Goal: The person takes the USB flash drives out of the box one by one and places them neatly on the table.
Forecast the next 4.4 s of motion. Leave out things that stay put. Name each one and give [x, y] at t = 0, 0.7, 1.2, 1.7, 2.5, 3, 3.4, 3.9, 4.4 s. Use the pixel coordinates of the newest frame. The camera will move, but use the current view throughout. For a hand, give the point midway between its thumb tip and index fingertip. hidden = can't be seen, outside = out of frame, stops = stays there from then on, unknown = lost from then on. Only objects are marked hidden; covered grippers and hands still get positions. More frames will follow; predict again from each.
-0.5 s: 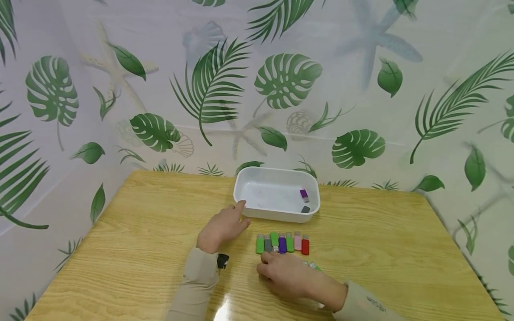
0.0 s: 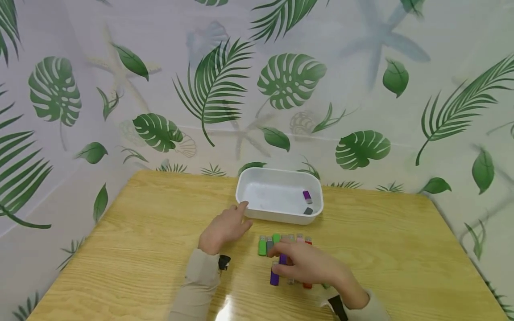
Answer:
right hand: [278, 255] [301, 240] [305, 238] [318, 233] [331, 248] [313, 265] [314, 247] [304, 205] [302, 193]

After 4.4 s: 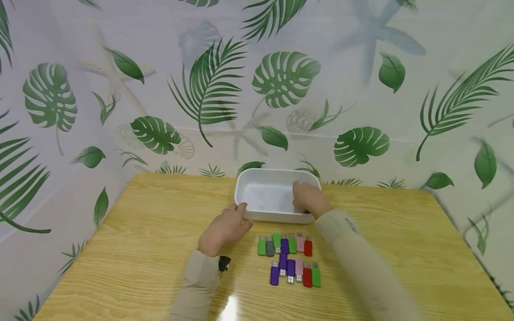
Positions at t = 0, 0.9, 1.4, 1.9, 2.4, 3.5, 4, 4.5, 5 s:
magenta USB flash drive: hidden [292, 199] [289, 198] [270, 217] [253, 270] hidden [255, 284] [262, 283] [267, 281]
right hand: [301, 192] [298, 196] [291, 197] [272, 213] [257, 267] [263, 272] [260, 275] [271, 278] [272, 273]

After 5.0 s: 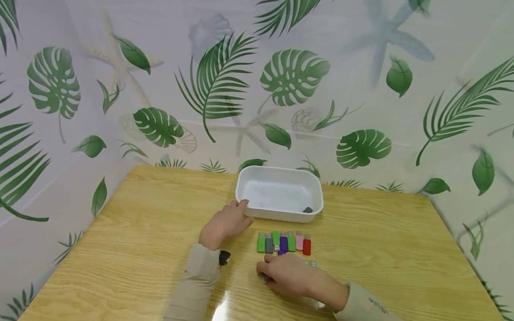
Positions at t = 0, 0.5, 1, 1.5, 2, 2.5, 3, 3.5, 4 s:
right hand: [271, 270] [271, 265] [296, 237] [327, 207] [330, 207] [329, 219] [322, 208] [317, 201] [315, 206]

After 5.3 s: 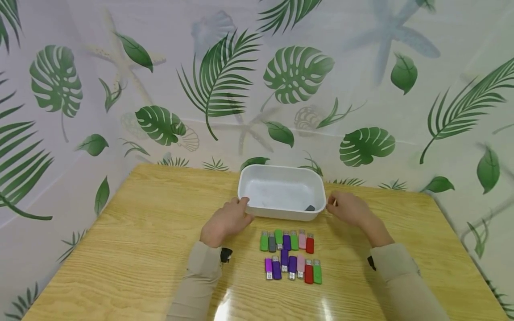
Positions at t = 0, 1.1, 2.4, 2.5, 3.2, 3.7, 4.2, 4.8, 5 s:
gray USB flash drive: [310, 209] hidden [296, 198] [295, 200] [272, 257] [260, 275] [258, 273] [262, 277] [263, 277]
right hand: [328, 202] [305, 202] [297, 197] [296, 199] [273, 252] [262, 267] [260, 266] [265, 270] [265, 269]

